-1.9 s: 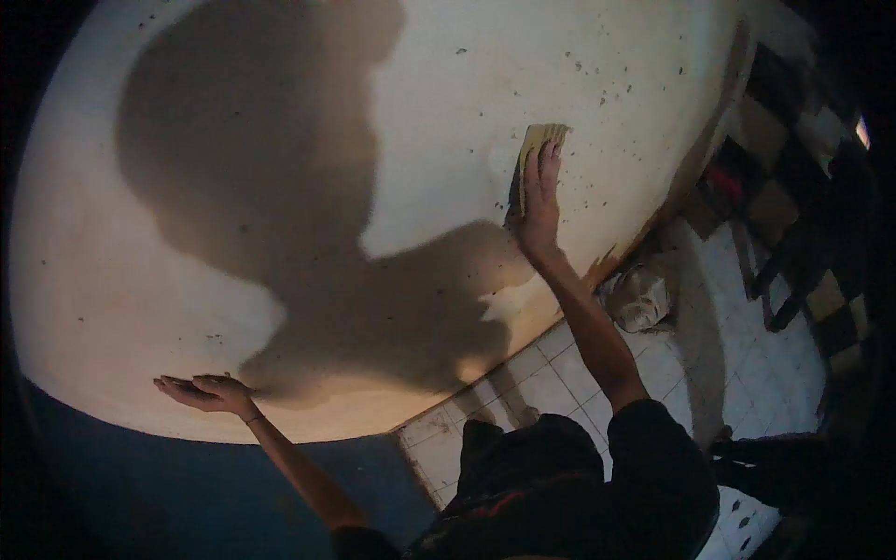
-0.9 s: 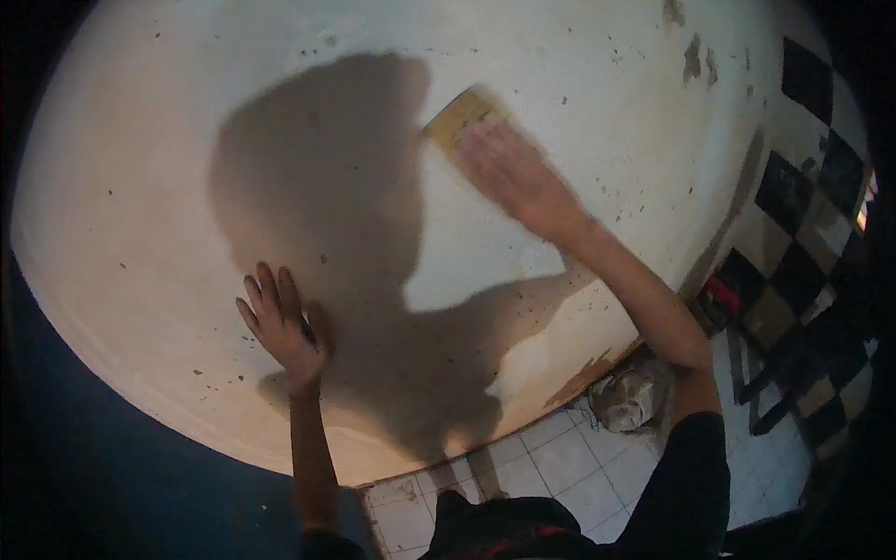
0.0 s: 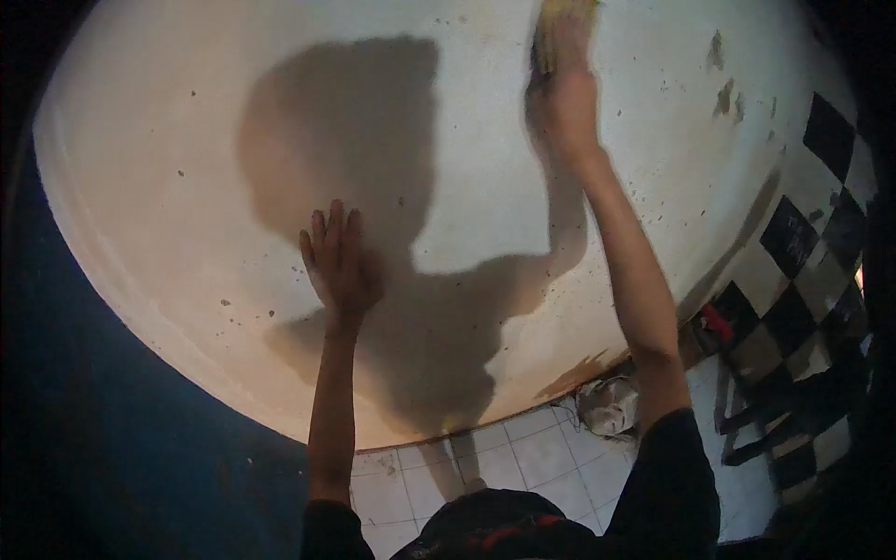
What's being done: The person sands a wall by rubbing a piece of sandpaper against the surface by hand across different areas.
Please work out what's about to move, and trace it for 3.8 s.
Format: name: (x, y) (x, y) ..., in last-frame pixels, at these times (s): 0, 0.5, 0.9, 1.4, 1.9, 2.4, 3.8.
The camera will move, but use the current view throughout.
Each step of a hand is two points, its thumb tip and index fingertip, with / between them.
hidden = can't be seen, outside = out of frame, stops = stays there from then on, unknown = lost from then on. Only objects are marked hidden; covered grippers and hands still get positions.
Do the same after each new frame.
folded yellow sandpaper: (563, 31) (504, 245) (603, 224) (640, 238) (620, 240) (658, 212) (681, 172)
left hand: (366, 247)/(352, 211) (371, 246)/(357, 208) (366, 252)/(347, 215) (390, 255)/(371, 216) (378, 255)/(363, 221) (384, 254)/(363, 220) (467, 260)/(427, 227)
right hand: (543, 73)/(554, 18) (535, 257)/(517, 229) (596, 258)/(595, 226) (620, 265)/(632, 236) (614, 268)/(619, 244) (650, 237)/(656, 209) (681, 198)/(685, 165)

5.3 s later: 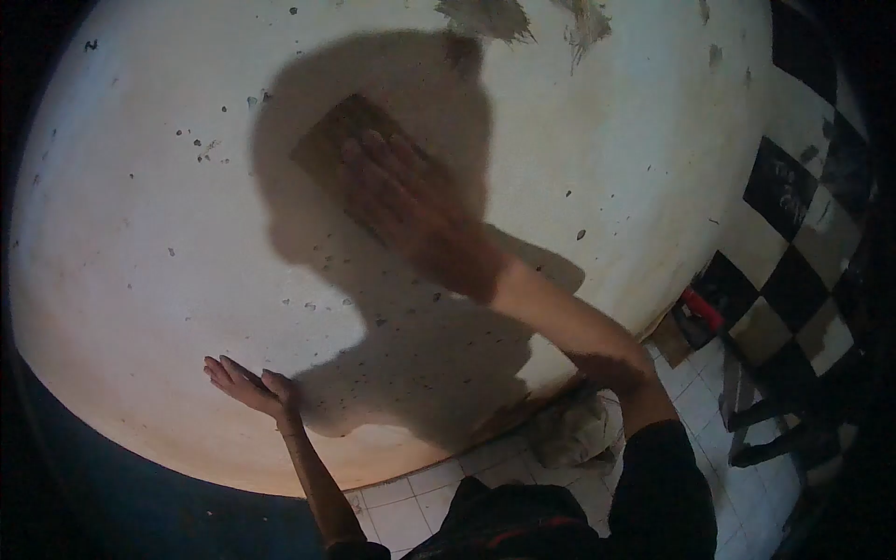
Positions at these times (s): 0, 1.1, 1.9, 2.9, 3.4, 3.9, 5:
folded yellow sandpaper: (361, 160) (414, 36) outside outside (271, 36) (466, 96) (541, 41)
left hand: (262, 367)/(219, 354) (258, 367)/(218, 354) (258, 368)/(219, 355) (259, 369)/(221, 354) (258, 368)/(221, 355) (259, 369)/(222, 351) (282, 300)/(256, 263)
right hand: (380, 207)/(342, 164) (473, 97)/(427, 40) (519, 27)/outside outside (319, 37)/(277, 23) (510, 140)/(457, 119) (569, 68)/(534, 34)

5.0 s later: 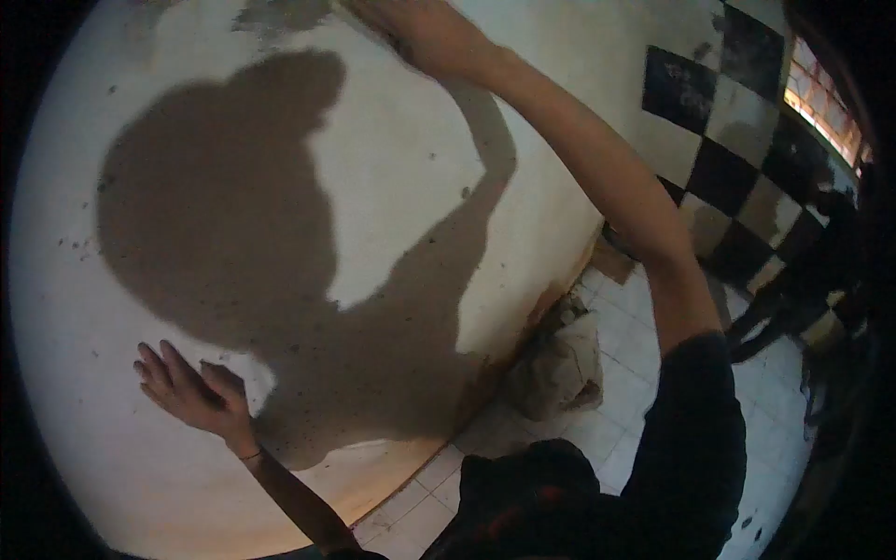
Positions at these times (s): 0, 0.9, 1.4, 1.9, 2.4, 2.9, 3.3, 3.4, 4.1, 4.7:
folded yellow sandpaper: (361, 17) (481, 103) (423, 243) (486, 196) (464, 227) (384, 308) (396, 298) (424, 255) (358, 294) (350, 291)
left hand: (197, 364)/(162, 339) (246, 291)/(204, 252) (247, 299)/(210, 264) (260, 301)/(218, 266) (260, 304)/(224, 268) (261, 306)/(226, 269) (253, 357)/(224, 320) (238, 388)/(212, 360) (234, 390)/(212, 360) (231, 387)/(206, 356)
right hand: (399, 33)/(351, 13) (478, 152)/(470, 94) (448, 247)/(424, 222) (462, 231)/(461, 199) (453, 252)/(459, 217) (398, 336)/(380, 322) (396, 317)/(388, 293) (396, 283)/(400, 250) (342, 338)/(327, 315) (348, 357)/(320, 349)

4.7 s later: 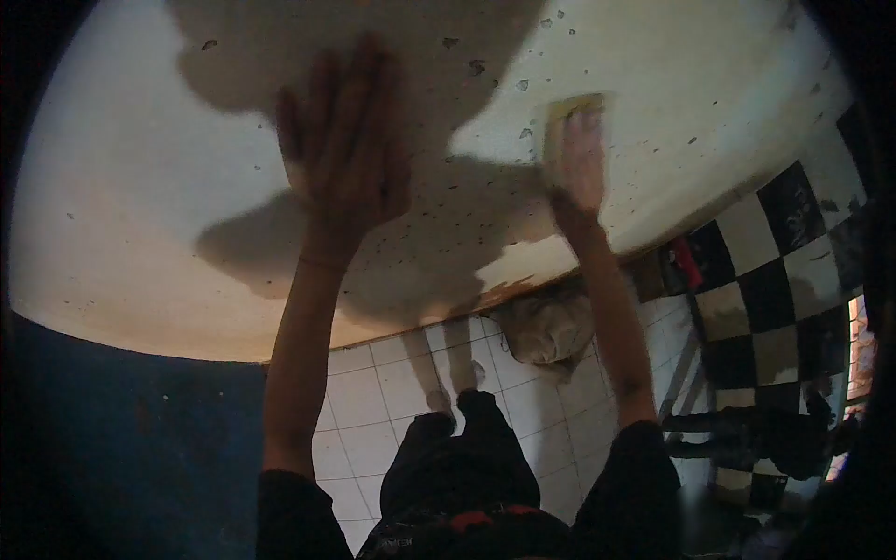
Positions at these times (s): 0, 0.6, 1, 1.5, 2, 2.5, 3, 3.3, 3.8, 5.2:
folded yellow sandpaper: (574, 137) (555, 154) (592, 141) (466, 196) (400, 237) (407, 169) (484, 93) (448, 219) (547, 183) (713, 191)
left hand: (390, 130)/(385, 59) (373, 146)/(369, 69) (373, 146)/(377, 68) (385, 160)/(391, 77) (276, 178)/(268, 98) (225, 196)/(218, 132) (247, 188)/(224, 122) (249, 190)/(226, 128) (238, 194)/(219, 131) (233, 216)/(168, 158)
right hand: (498, 199)/(489, 170) (528, 179)/(543, 138) (528, 162)/(547, 119) (466, 234)/(443, 213) (419, 266)/(394, 246) (426, 209)/(392, 181) (449, 181)/(404, 148) (468, 245)/(429, 232) (523, 223)/(506, 182) (696, 191)/(719, 173)

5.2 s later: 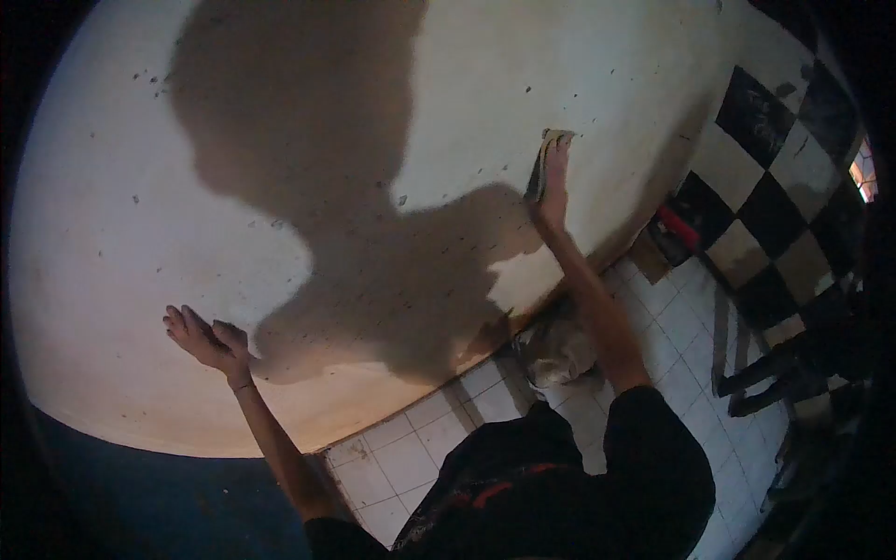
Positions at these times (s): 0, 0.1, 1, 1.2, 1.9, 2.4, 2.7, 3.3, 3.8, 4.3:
folded yellow sandpaper: (549, 164) (511, 183) (549, 170) (548, 168) (540, 174) (534, 71) (483, 101) (532, 12) outside (475, 18)
left hand: (212, 320)/(181, 304) (213, 320)/(181, 303) (231, 293)/(191, 293) (230, 293)/(190, 293) (221, 302)/(185, 296) (220, 301)/(188, 297) (219, 297)/(187, 295) (216, 300)/(186, 302) (214, 307)/(190, 302) (212, 310)/(193, 304)
right hand: (532, 175)/(545, 145) (497, 211)/(493, 185) (526, 186)/(547, 156) (528, 178)/(557, 154) (560, 151)/(557, 153) (542, 35)/(544, 36) (472, 70)/(490, 64) outside outside outside

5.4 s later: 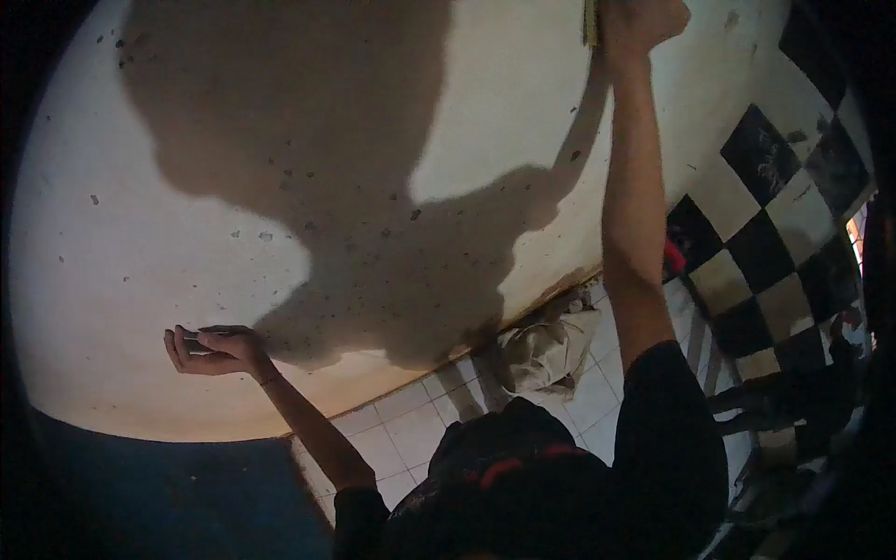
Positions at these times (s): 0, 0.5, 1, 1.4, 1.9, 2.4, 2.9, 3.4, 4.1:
folded yellow sandpaper: (592, 20) (532, 36) (546, 70) (554, 76) (597, 40) (569, 17) (459, 16) (371, 70) outside
right hand: outside outside/(549, 0) (563, 22)/(571, 30) (568, 33)/(580, 38) outside/(619, 23) outside outside (391, 14)/(428, 9) outside

